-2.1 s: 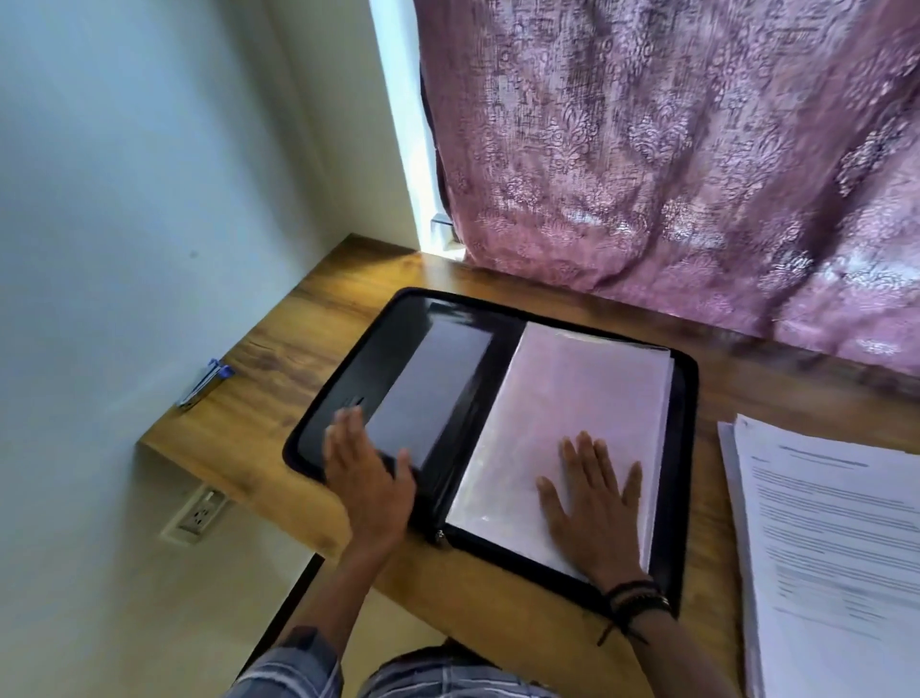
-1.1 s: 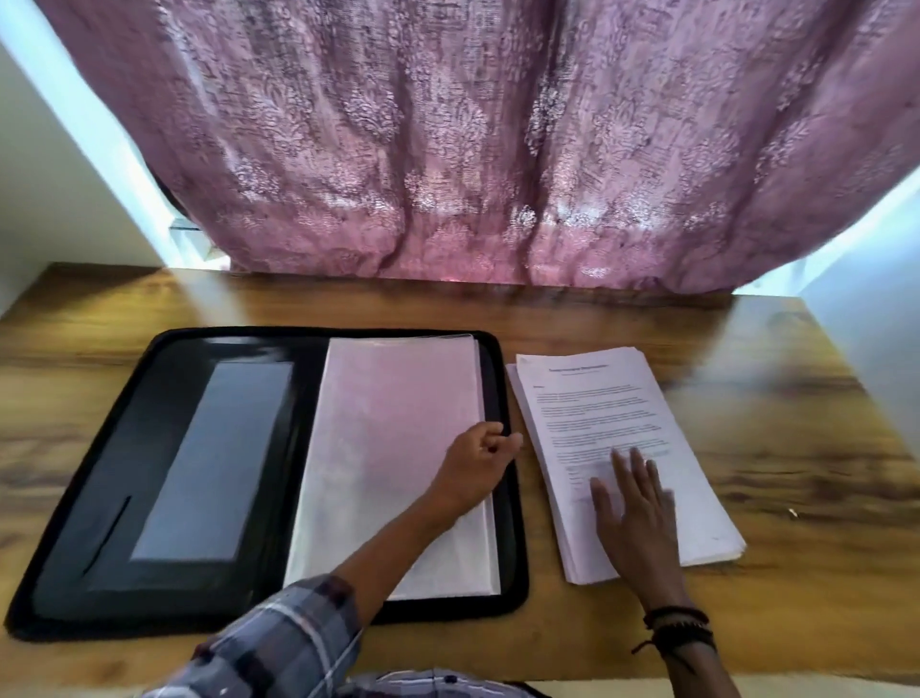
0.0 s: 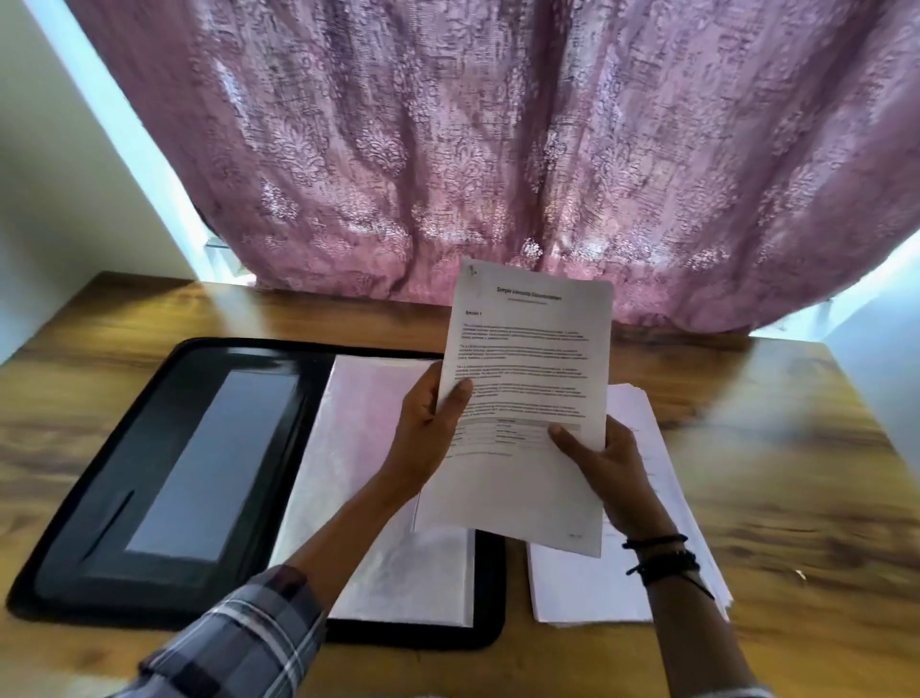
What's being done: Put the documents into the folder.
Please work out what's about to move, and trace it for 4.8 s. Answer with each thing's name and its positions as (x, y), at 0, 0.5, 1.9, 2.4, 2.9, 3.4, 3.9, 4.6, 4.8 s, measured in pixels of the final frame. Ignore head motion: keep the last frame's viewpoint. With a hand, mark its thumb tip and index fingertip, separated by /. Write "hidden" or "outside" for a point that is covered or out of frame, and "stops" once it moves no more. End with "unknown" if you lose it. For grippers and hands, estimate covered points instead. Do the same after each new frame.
stapled internship document: (520, 403) (416, 350) (386, 209) (418, 249) (415, 223) (393, 200) (393, 230) (418, 284) (426, 288)
clear plastic sleeve: (374, 489) (374, 489) (374, 489) (376, 457) (376, 462) (371, 457) (373, 456) (381, 465) (380, 462)
left hand: (463, 379)/(471, 359) (344, 335)/(353, 334) (370, 349)/(376, 349) (375, 353)/(373, 352) (380, 356)/(380, 360) (412, 355)/(410, 357) (410, 352)/(412, 352) (368, 351)/(369, 352) (358, 352)/(360, 355)
right hand: (548, 427)/(548, 409) (459, 379)/(457, 351) (403, 270)/(409, 256) (441, 290)/(448, 277) (438, 274)/(445, 262) (431, 253)/(436, 244) (428, 268)/(432, 262) (439, 327)/(445, 307) (447, 331)/(452, 310)

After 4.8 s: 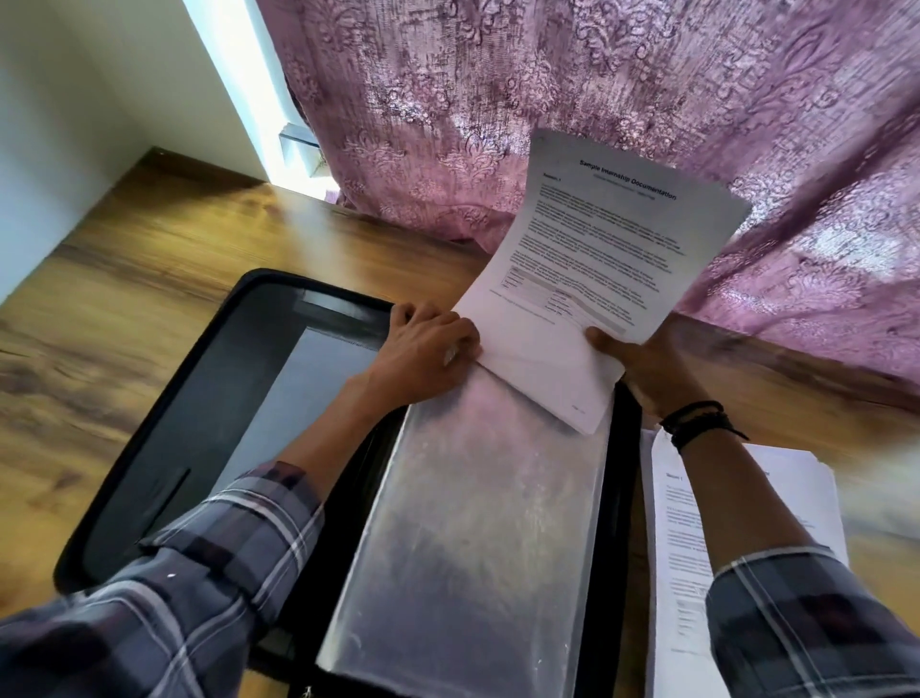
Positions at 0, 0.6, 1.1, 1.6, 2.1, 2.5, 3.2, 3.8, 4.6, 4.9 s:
stapled internship document: (582, 276) (538, 310) (508, 413) (502, 410) (477, 500) (481, 515) (481, 515) (481, 515) (473, 523) (431, 530)
clear plastic sleeve: (482, 511) (480, 510) (482, 513) (478, 511) (472, 522) (477, 529) (477, 529) (477, 529) (472, 533) (433, 536)
left hand: (468, 344)/(467, 343) (472, 349)/(468, 342) (475, 353)/(472, 347) (474, 353)/(471, 347) (470, 350)/(469, 344) (472, 411)/(463, 369) (509, 622)/(489, 538) (507, 628)/(488, 552) (515, 605)/(487, 545) (452, 526)/(442, 516)
right hand: (589, 336)/(597, 301) (579, 311)/(577, 300) (572, 368)/(566, 344) (547, 320)/(559, 312) (528, 348)/(553, 373) (576, 449)/(626, 407) (589, 579)/(615, 541) (576, 590)/(602, 548) (529, 634)/(539, 624) (431, 682)/(436, 642)

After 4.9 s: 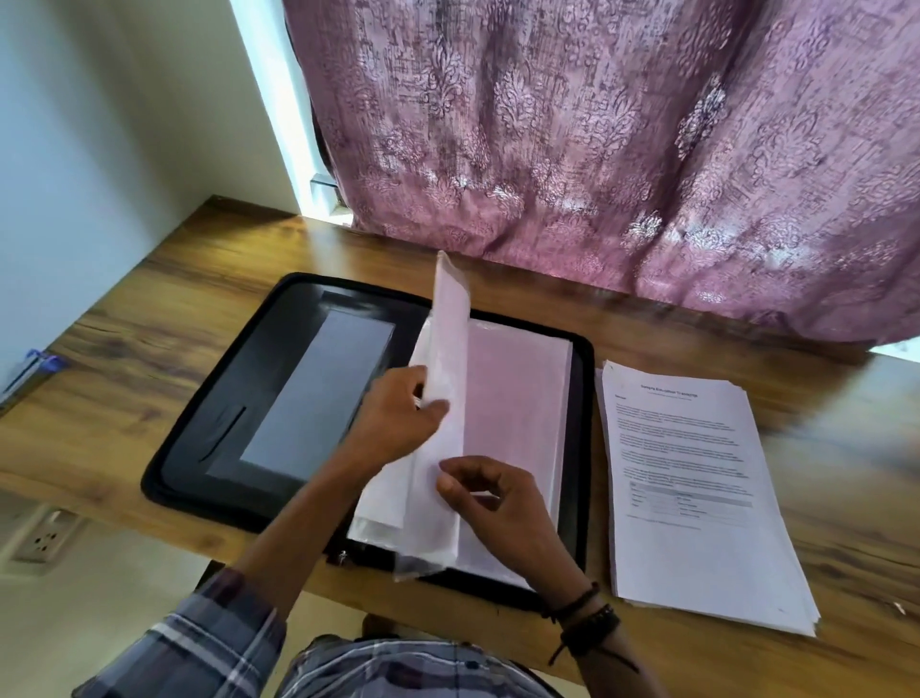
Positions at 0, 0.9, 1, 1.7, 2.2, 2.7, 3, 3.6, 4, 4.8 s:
stapled internship document: (434, 417) (305, 392) stops
stapled education transcript: (697, 482) (697, 482) (697, 482) (629, 470) (622, 472) (618, 442) (620, 461) (639, 412) (646, 372) (588, 362)
clear plastic sleeve: (436, 425) (299, 398) stops
left hand: (449, 399)/(441, 395) (451, 430)/(439, 394) (510, 454)/(500, 423) (594, 435)/(597, 429) (588, 435)/(573, 422) (581, 409)/(588, 415) (564, 416)/(571, 431) (588, 369)/(598, 364) (588, 354)/(597, 327) (536, 344)/(536, 327)
right hand: (438, 483)/(441, 473) (497, 460)/(531, 419) (556, 461)/(596, 429) (627, 492)/(649, 464) (665, 491)/(709, 466) (704, 466)/(707, 464) (724, 469)/(709, 486) (709, 458)/(703, 421) (672, 416)/(682, 384) (614, 393)/(614, 367)

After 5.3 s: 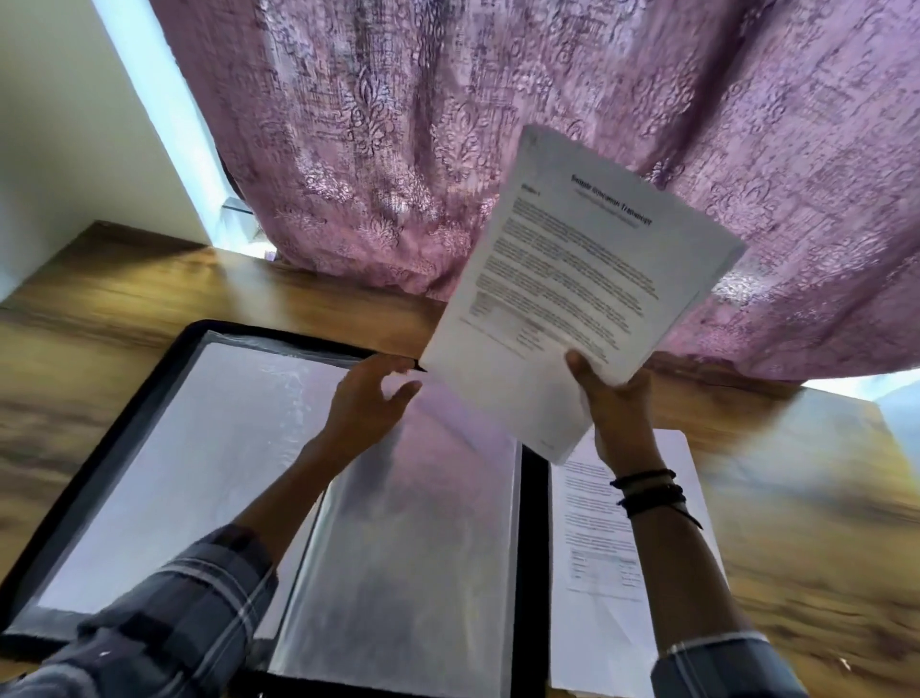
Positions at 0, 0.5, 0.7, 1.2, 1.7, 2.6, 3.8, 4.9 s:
stapled education transcript: (568, 288) (478, 218) (457, 207) (444, 199) (438, 196) (456, 309) (460, 353) (449, 380)
clear plastic sleeve: (417, 525) (417, 525) (413, 511) (413, 506) (412, 509) (416, 513) stops
left hand: (416, 383)/(409, 369) (420, 405)/(419, 408) (418, 392)/(415, 396) (417, 390)/(417, 384) (438, 394)/(434, 383) (378, 366)/(381, 367) (424, 385)/(418, 379) (504, 374)/(496, 376)
right hand: (568, 354)/(577, 333) (487, 303)/(497, 294) (467, 282)/(489, 290) (453, 286)/(461, 280) (450, 286)/(454, 277) (481, 346)/(481, 331) (490, 354)/(483, 332) (493, 359)/(484, 344)

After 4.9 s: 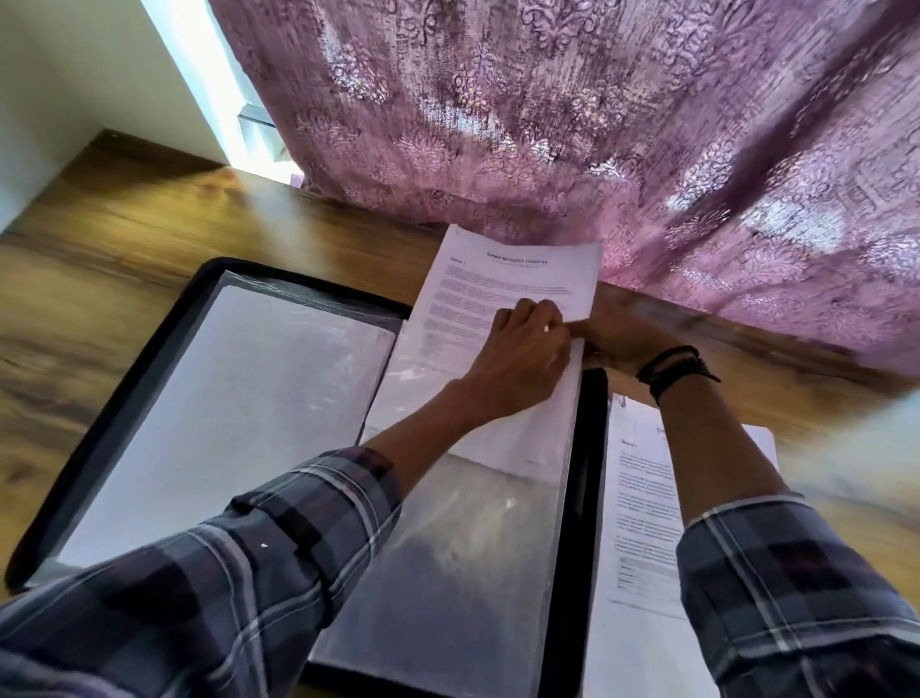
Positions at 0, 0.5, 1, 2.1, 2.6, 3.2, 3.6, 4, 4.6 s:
stapled education transcript: (492, 345) (481, 374) (473, 390) (453, 503) (271, 452) (224, 439) stops
clear plastic sleeve: (453, 504) (447, 499) (450, 499) (450, 515) (268, 461) (220, 443) stops
left hand: (560, 350)/(550, 349) (435, 345)/(426, 335) (432, 342)/(427, 333) (520, 511)/(487, 457) (213, 432)/(217, 396) (315, 483)/(295, 428) (567, 571)/(562, 523) (626, 590)/(599, 531) (627, 578)/(593, 529)
right hand: (547, 327)/(538, 307) (545, 327)/(554, 296) (545, 290)/(542, 281) (507, 606)/(497, 535) (420, 617)/(435, 534) (503, 567)/(534, 513) (638, 613)/(667, 575) (699, 617)/(749, 586) (709, 614)/(762, 584)

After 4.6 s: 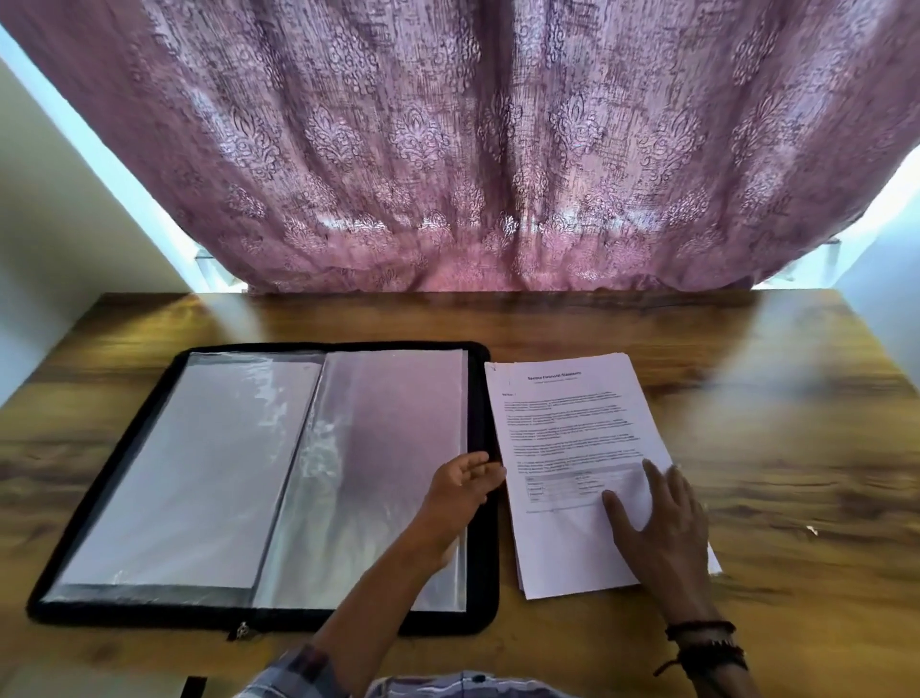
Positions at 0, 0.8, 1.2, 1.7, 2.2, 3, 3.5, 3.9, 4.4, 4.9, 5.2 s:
stapled financial statement: (589, 468) (544, 466) (560, 391) (495, 401) (410, 375) (423, 204) (366, 184) (333, 223) (421, 275) (412, 284) (397, 317)
clear plastic sleeve: (374, 472) (374, 472) (374, 472) (374, 472) (374, 472) (374, 472) (368, 454) (365, 452) (368, 455) (378, 462) (380, 469)
left hand: (508, 468)/(491, 454) (514, 468)/(516, 445) (473, 409)/(480, 384) (407, 429)/(399, 396) (319, 387)/(326, 364) (355, 373)/(358, 369) (341, 361)/(339, 364) (357, 352)/(358, 351) (345, 347)/(348, 341) (323, 349)/(328, 345) (338, 353)/(337, 349)
right hand: (606, 497)/(647, 465) (573, 507)/(614, 462) (595, 465)/(597, 426) (505, 460)/(507, 434) (418, 419)/(416, 398) (407, 272)/(411, 254) (361, 260)/(363, 249) (349, 276)/(356, 270) (427, 298)/(434, 291) (416, 308)/(426, 296) (405, 304)/(415, 306)

